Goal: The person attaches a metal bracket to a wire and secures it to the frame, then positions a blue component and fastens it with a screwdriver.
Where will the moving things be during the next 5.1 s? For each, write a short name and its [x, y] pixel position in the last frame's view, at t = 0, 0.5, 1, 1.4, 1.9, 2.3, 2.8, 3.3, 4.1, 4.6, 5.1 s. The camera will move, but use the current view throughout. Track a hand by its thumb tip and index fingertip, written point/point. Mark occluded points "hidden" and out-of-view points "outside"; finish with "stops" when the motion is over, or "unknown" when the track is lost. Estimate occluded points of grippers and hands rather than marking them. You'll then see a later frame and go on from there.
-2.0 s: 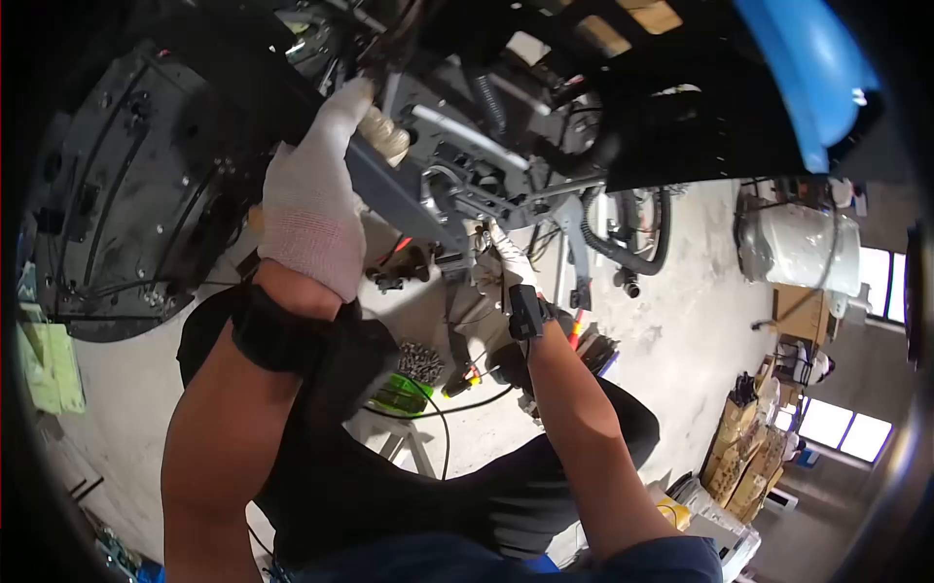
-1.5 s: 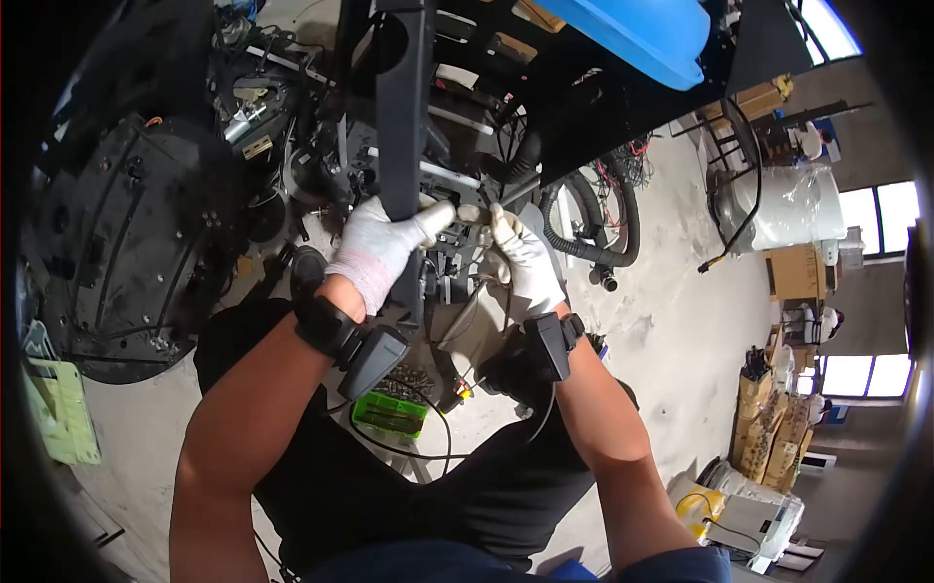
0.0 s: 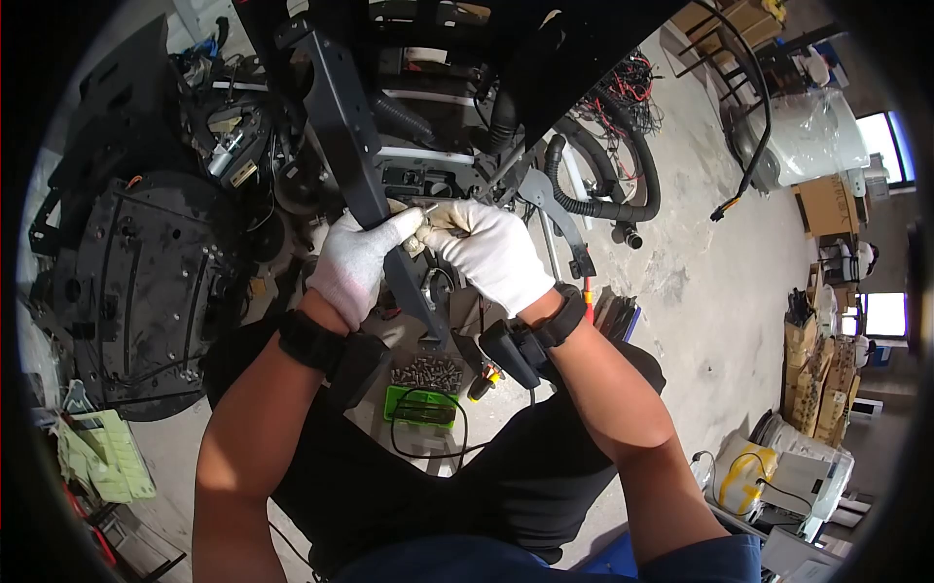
right hand: [425, 236]/[424, 221] [434, 223]/[435, 212] [432, 226]/[434, 218] [431, 224]/[434, 214] [435, 223]/[436, 218] [432, 231]/[452, 243] [419, 225]/[421, 211] [424, 218]/[418, 217] [427, 230]/[433, 226] [426, 221]/[428, 229] [427, 217]/[435, 223]

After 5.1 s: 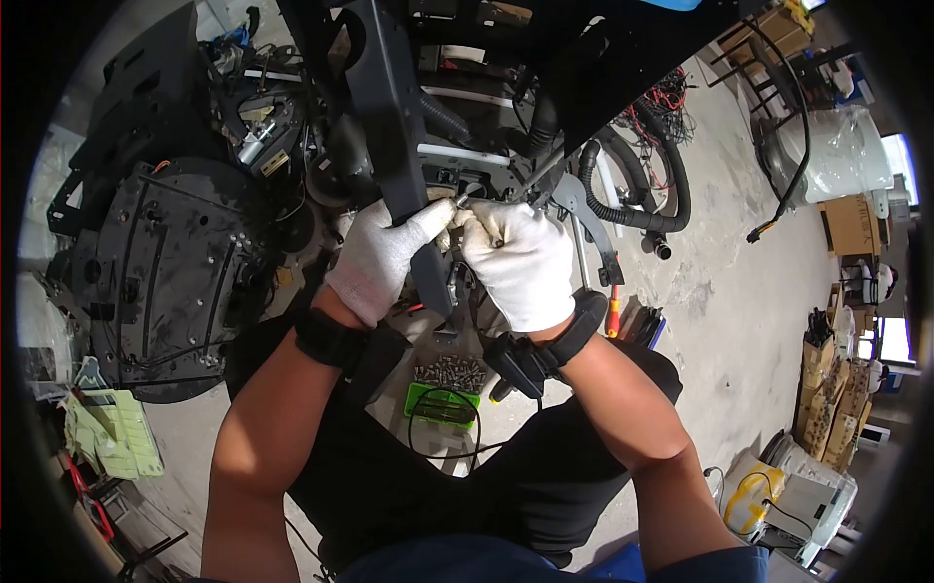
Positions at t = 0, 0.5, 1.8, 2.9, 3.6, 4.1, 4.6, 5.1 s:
long dark metal bracket with red and black wires: [400, 173] [409, 176] [444, 180] [445, 179] [451, 185] [451, 187] [449, 187] [440, 188]
left hand: [439, 213]/[449, 208] [447, 216]/[458, 208] [473, 229]/[485, 222] [490, 234]/[495, 227] [486, 228]/[493, 219] [483, 222]/[490, 224] [480, 222]/[489, 225] [475, 224]/[481, 212]
right hand: [470, 221]/[477, 227] [478, 226]/[477, 223] [493, 244]/[507, 242] [505, 235]/[516, 245] [508, 236]/[517, 240] [509, 235]/[517, 241] [513, 236]/[513, 231] [505, 232]/[509, 239]

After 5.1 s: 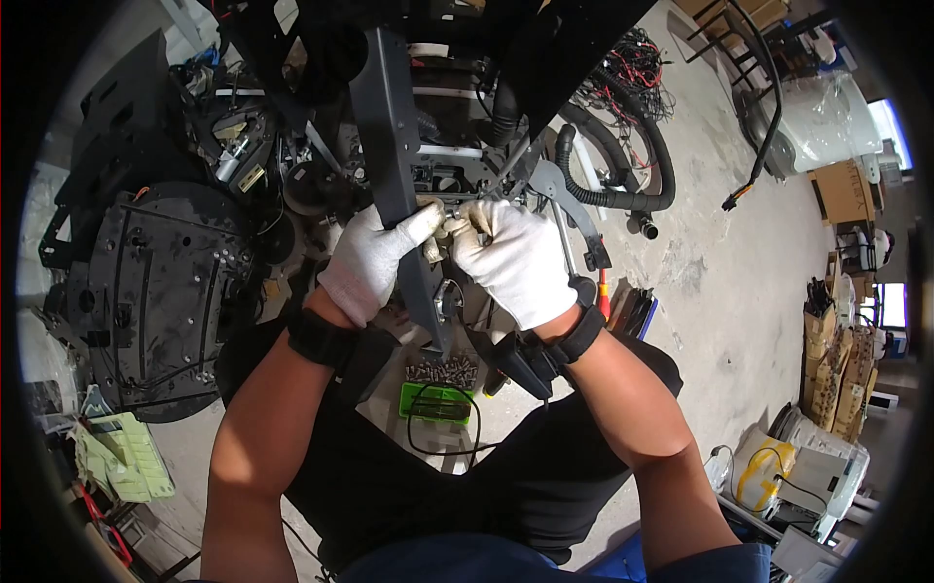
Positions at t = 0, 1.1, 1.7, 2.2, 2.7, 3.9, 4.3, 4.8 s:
long dark metal bracket with red and black wires: [393, 187] [305, 185] [265, 196] [303, 186] [420, 188] [389, 184] [352, 186] [354, 194]
thin metal hex key: hidden hidden [479, 208] [497, 216] [471, 216] hidden hidden hidden
left hand: [430, 218]/[437, 205] [326, 169]/[343, 181] [278, 170]/[294, 172] [325, 171]/[341, 175] [436, 227]/[451, 231] [428, 200]/[430, 209] [387, 183]/[396, 179] [380, 182]/[401, 192]
right hand: [458, 223]/[465, 230] [474, 203]/[472, 214] [496, 203]/[489, 220] [517, 209]/[502, 220] [509, 182]/[486, 198] [482, 295]/[480, 312] [461, 374]/[476, 374] [489, 266]/[490, 276]

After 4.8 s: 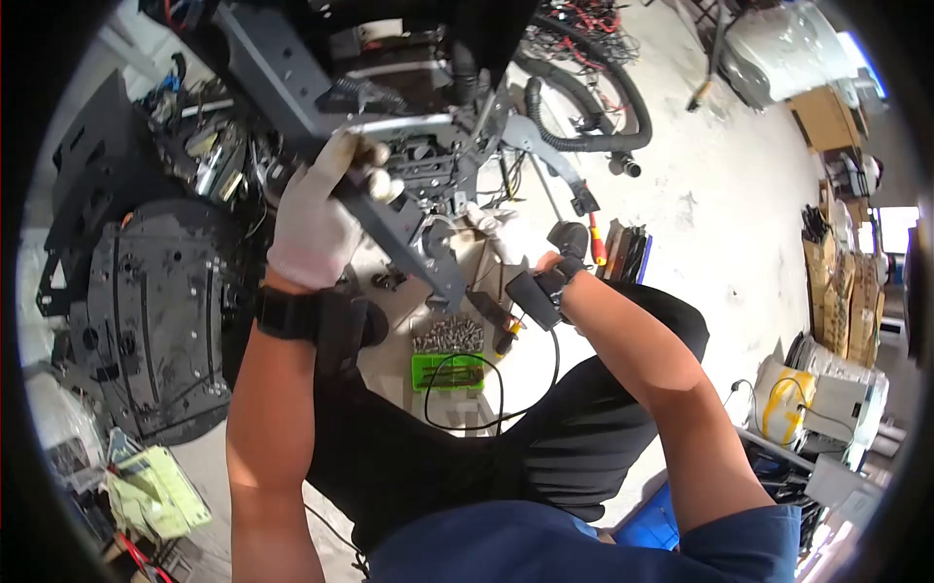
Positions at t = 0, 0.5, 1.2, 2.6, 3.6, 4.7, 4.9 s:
long dark metal bracket with red and black wires: [321, 153] [328, 159] [318, 174] [374, 149] [361, 152] [350, 149] [356, 154]
thin metal hex key: hidden hidden [444, 180] [468, 186] [449, 177] [538, 104] [517, 124]
left hand: [344, 137]/[366, 144] [338, 169]/[356, 188] [339, 175]/[358, 178] [428, 179]/[429, 175] [399, 179]/[412, 182] [382, 172]/[405, 176] [383, 169]/[406, 174]
right hand: [471, 216]/[475, 228] [445, 208]/[435, 222] [503, 145]/[470, 157] [460, 207]/[456, 175] [463, 195]/[454, 179] [529, 115]/[519, 123] [516, 122]/[509, 139]

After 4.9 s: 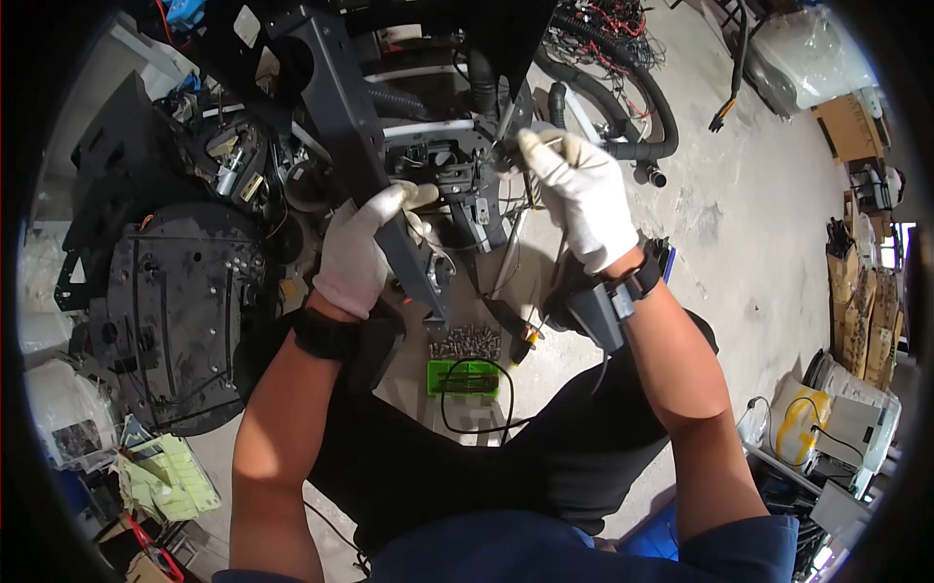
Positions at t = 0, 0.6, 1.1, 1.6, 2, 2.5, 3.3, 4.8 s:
long dark metal bracket with red and black wires: [365, 172] [279, 201] [221, 232] [206, 242] [208, 241] [254, 226] [322, 187] [318, 175]
left hand: [392, 188]/[416, 193] [292, 185]/[312, 182] [215, 202]/[230, 203] [190, 217]/[207, 215] [198, 214]/[214, 214] [221, 189]/[233, 199] [311, 158]/[332, 142] [313, 148]/[345, 149]
right hand: [528, 142]/[521, 159] [510, 155]/[508, 178] [430, 235]/[445, 236] [416, 245]/[416, 238] [418, 244]/[425, 240] [442, 186]/[446, 214] [482, 241]/[474, 222] [461, 209]/[457, 221]

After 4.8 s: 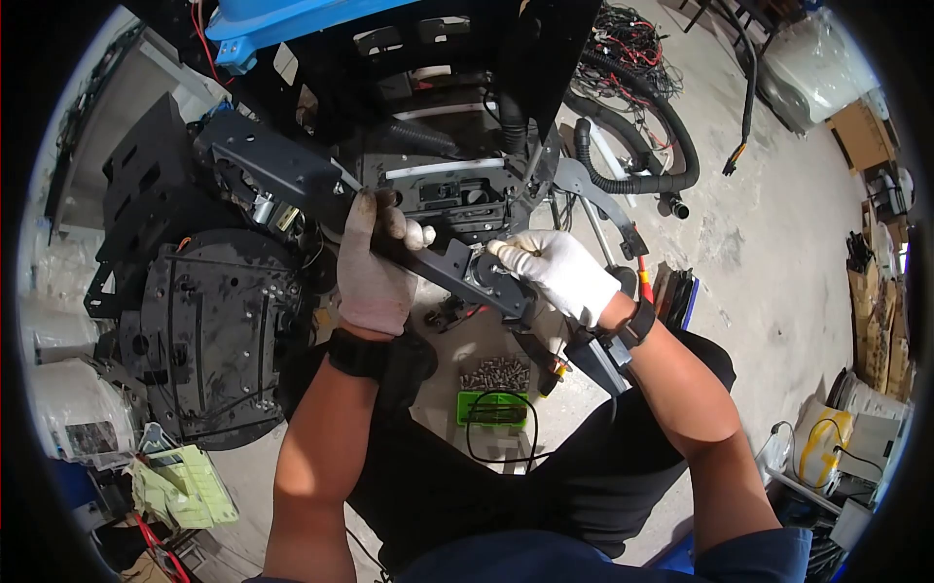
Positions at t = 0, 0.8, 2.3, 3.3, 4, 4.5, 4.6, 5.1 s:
long dark metal bracket with red and black wires: [365, 219] [362, 223] [427, 221] [382, 189] [366, 208] [373, 217] [371, 216] [380, 219]
thin metal hex key: hidden hidden hidden hidden [534, 259] [549, 243] [549, 240] [548, 229]
left hand: [361, 194]/[391, 196] [355, 191]/[388, 205] [465, 258]/[474, 225] [457, 249]/[445, 213] [431, 221]/[417, 207] [404, 201]/[409, 197] [402, 200]/[408, 197] [391, 196]/[401, 194]
right hand: [497, 253]/[493, 263] [461, 285]/[475, 286] [505, 270]/[519, 300] [492, 309]/[507, 285] [520, 276]/[523, 265] [522, 246]/[537, 273] [522, 242]/[538, 273] [532, 237]/[540, 261]

